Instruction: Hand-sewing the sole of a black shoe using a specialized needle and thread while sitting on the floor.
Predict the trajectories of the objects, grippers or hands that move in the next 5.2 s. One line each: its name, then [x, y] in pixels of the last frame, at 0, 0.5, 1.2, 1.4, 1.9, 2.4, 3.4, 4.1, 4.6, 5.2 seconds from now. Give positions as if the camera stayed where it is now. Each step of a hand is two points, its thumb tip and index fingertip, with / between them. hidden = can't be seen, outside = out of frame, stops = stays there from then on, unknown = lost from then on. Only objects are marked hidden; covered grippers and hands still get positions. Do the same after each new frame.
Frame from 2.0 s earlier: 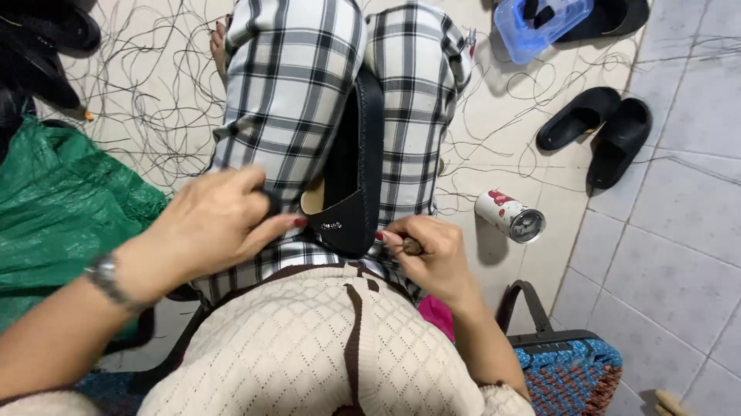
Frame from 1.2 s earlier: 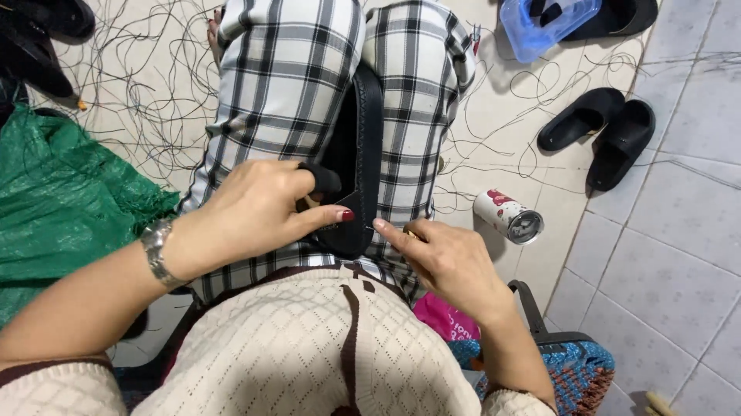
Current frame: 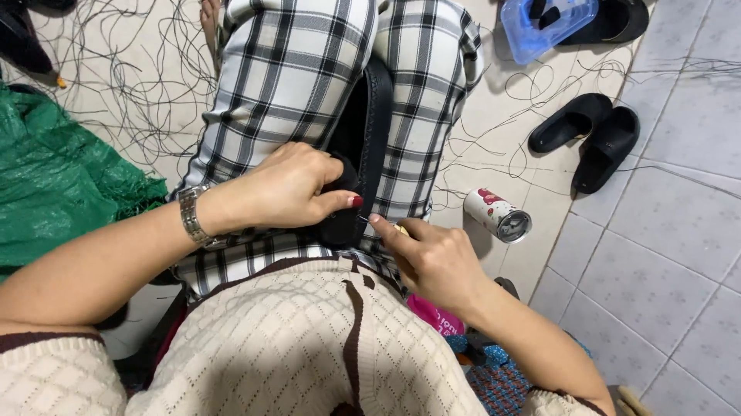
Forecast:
black slide sandal: [362, 150] [392, 199] [359, 162] [348, 168] [349, 154] [360, 159] stops
wooden-handled sewing awl: [399, 230] [407, 239] [419, 255] [423, 260] [385, 238] [387, 238] [447, 276] hidden hidden [431, 235]
black sewing thread: hidden hidden [356, 227] [332, 208] hidden hidden [296, 183] [251, 159] [438, 208] [387, 224]
left hand: [350, 204]/[315, 204] [381, 286]/[352, 287] [320, 257]/[345, 235] [316, 223]/[328, 213] [315, 202]/[318, 209] [300, 206]/[294, 210] [268, 165]/[284, 148] [165, 132]/[161, 131] [280, 204]/[266, 210] [323, 267]/[354, 247]
right hand: [394, 242]/[372, 220] [404, 227]/[469, 160] [382, 155]/[424, 74] [376, 170]/[368, 100] [382, 248]/[374, 226] [383, 270]/[377, 223] [423, 276]/[423, 274] [491, 214]/[490, 205] [558, 232]/[573, 202] [395, 222]/[402, 234]

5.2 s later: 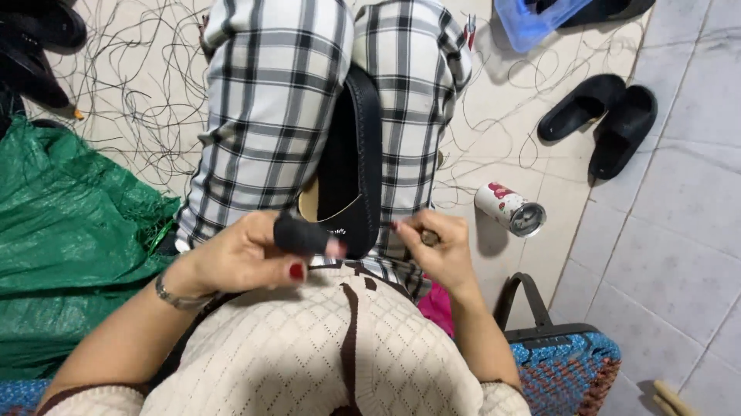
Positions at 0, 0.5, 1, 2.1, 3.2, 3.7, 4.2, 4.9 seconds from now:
wooden-handled sewing awl: [430, 237] [452, 233] [442, 167] [406, 229] [390, 231] [393, 240] [386, 238] [360, 224]
black sewing thread: [384, 228] [398, 222] [414, 182] hidden hidden hidden [317, 205] [331, 216]
left hand: [318, 274]/[349, 253] [304, 230]/[263, 237] outside/[7, 176] [330, 226]/[312, 225] [337, 226]/[313, 232] [348, 229]/[320, 234] [286, 216]/[272, 222] [306, 229]/[322, 217]
right hand: [396, 225]/[404, 237] [416, 219]/[418, 229] [436, 173]/[441, 163] [408, 249]/[375, 214] [394, 244]/[373, 227] [399, 251]/[378, 225] [389, 256]/[372, 229] [334, 228]/[334, 202]

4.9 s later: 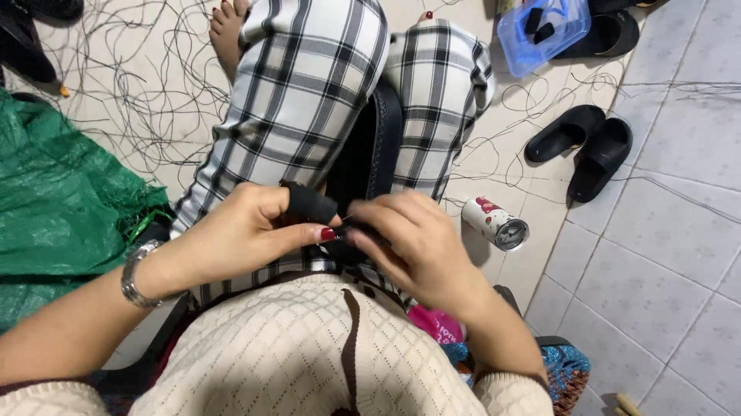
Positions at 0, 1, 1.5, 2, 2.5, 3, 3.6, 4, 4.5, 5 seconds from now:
wooden-handled sewing awl: [388, 237] [411, 227] [414, 235] [416, 242] [419, 249] [425, 238] [401, 247] [421, 239] [416, 239] [415, 244]
black sewing thread: [345, 223] [324, 198] [285, 176] [433, 213] [390, 237] [230, 175] [378, 234] [269, 190] hidden hidden
left hand: [320, 234]/[335, 224] [302, 194]/[319, 184] [227, 163]/[227, 171] [284, 223]/[273, 215] [318, 225]/[267, 229] [92, 127]/[71, 142] [291, 235]/[325, 220] [175, 147]/[186, 143] [332, 226]/[308, 216] [349, 224]/[320, 226]
right hand: [351, 236]/[354, 211] [407, 221]/[410, 206] [530, 213]/[539, 225] [536, 248]/[533, 217] [396, 245]/[396, 241] [423, 249]/[409, 211] [380, 248]/[382, 236] [408, 248]/[400, 210] [411, 254]/[384, 221] [416, 267]/[391, 214]

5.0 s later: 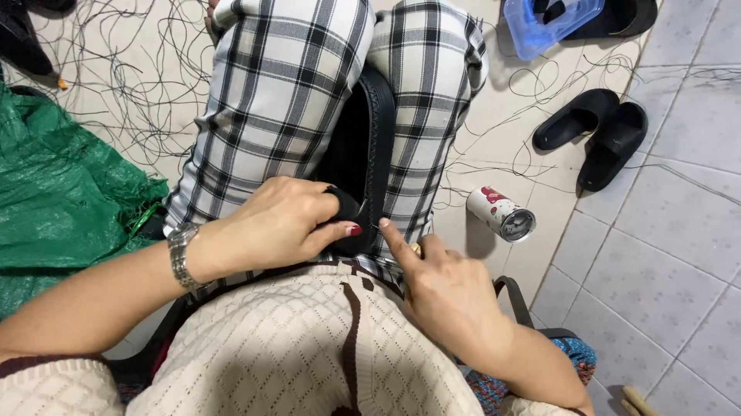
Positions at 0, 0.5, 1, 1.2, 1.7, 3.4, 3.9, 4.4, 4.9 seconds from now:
black slide sandal: [361, 162] [362, 159] [414, 202] [421, 201] [356, 159] [364, 176] stops
wooden-handled sewing awl: [415, 247] [393, 235] hidden hidden hidden [462, 239] [652, 260] [421, 246] [441, 232]
black sewing thread: hidden hidden hidden hidden hidden [410, 222] [545, 238] [395, 229] [399, 234]
left hand: [345, 227]/[314, 230] [344, 231]/[306, 228] [358, 265]/[348, 263] [324, 264]/[301, 263] [306, 250]/[327, 226] [334, 183]/[321, 198] [157, 115]/[162, 99] [278, 219]/[263, 217] [296, 294]/[317, 276]
right hand: [415, 271]/[389, 215] [384, 243]/[363, 232] [433, 215]/[495, 155] [448, 212]/[498, 170] [383, 154]/[426, 77] [439, 235]/[440, 221] [694, 233]/[703, 239] [409, 245]/[407, 215] [408, 231]/[409, 232]

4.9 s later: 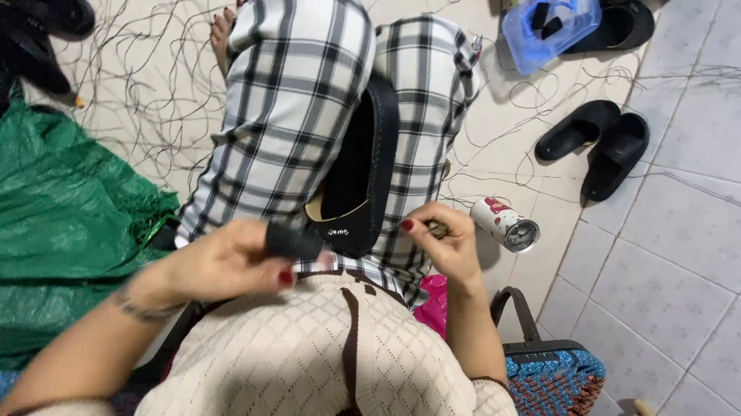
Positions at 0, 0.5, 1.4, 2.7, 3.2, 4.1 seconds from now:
wooden-handled sewing awl: [437, 229] [451, 208] [407, 249] [396, 248] [396, 249] [405, 284]
black sewing thread: [394, 229] [395, 221] hidden [341, 215] [328, 196] [314, 198]
left hand: [292, 283]/[312, 266] [251, 267]/[226, 287] [353, 231]/[323, 236] [324, 219]/[310, 223] [296, 194]/[308, 187] [278, 194]/[291, 179]
right hand: [404, 228]/[406, 230] [414, 202]/[423, 195] [411, 259]/[382, 224] [394, 263]/[394, 230] [387, 243]/[395, 219] [397, 289]/[399, 287]

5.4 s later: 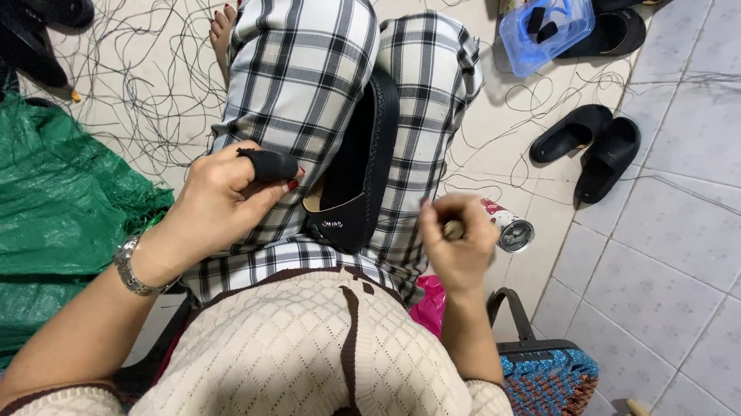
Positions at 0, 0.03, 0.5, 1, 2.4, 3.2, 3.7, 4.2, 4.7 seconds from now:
wooden-handled sewing awl: [453, 230] [458, 225] [443, 237] [429, 249] [412, 235] [392, 229] [391, 228] [387, 238] [382, 242]
black sewing thread: [399, 222] [400, 221] [452, 220] [391, 231] hidden hidden [317, 211] [305, 212] [338, 210]
left hand: [278, 191]/[289, 177] [278, 192]/[289, 177] [166, 125]/[163, 121] [281, 248]/[243, 253] [339, 224]/[303, 226] [338, 224]/[310, 226] [294, 223]/[275, 224] [277, 210]/[258, 216] [319, 211]/[311, 211]
right hand: [421, 213]/[430, 219] [426, 212]/[438, 214] [559, 252]/[579, 229] [412, 231]/[408, 223] [408, 242]/[379, 218] [384, 233]/[364, 224] [382, 234]/[376, 210] [374, 245]/[380, 235] [370, 240]/[374, 227]

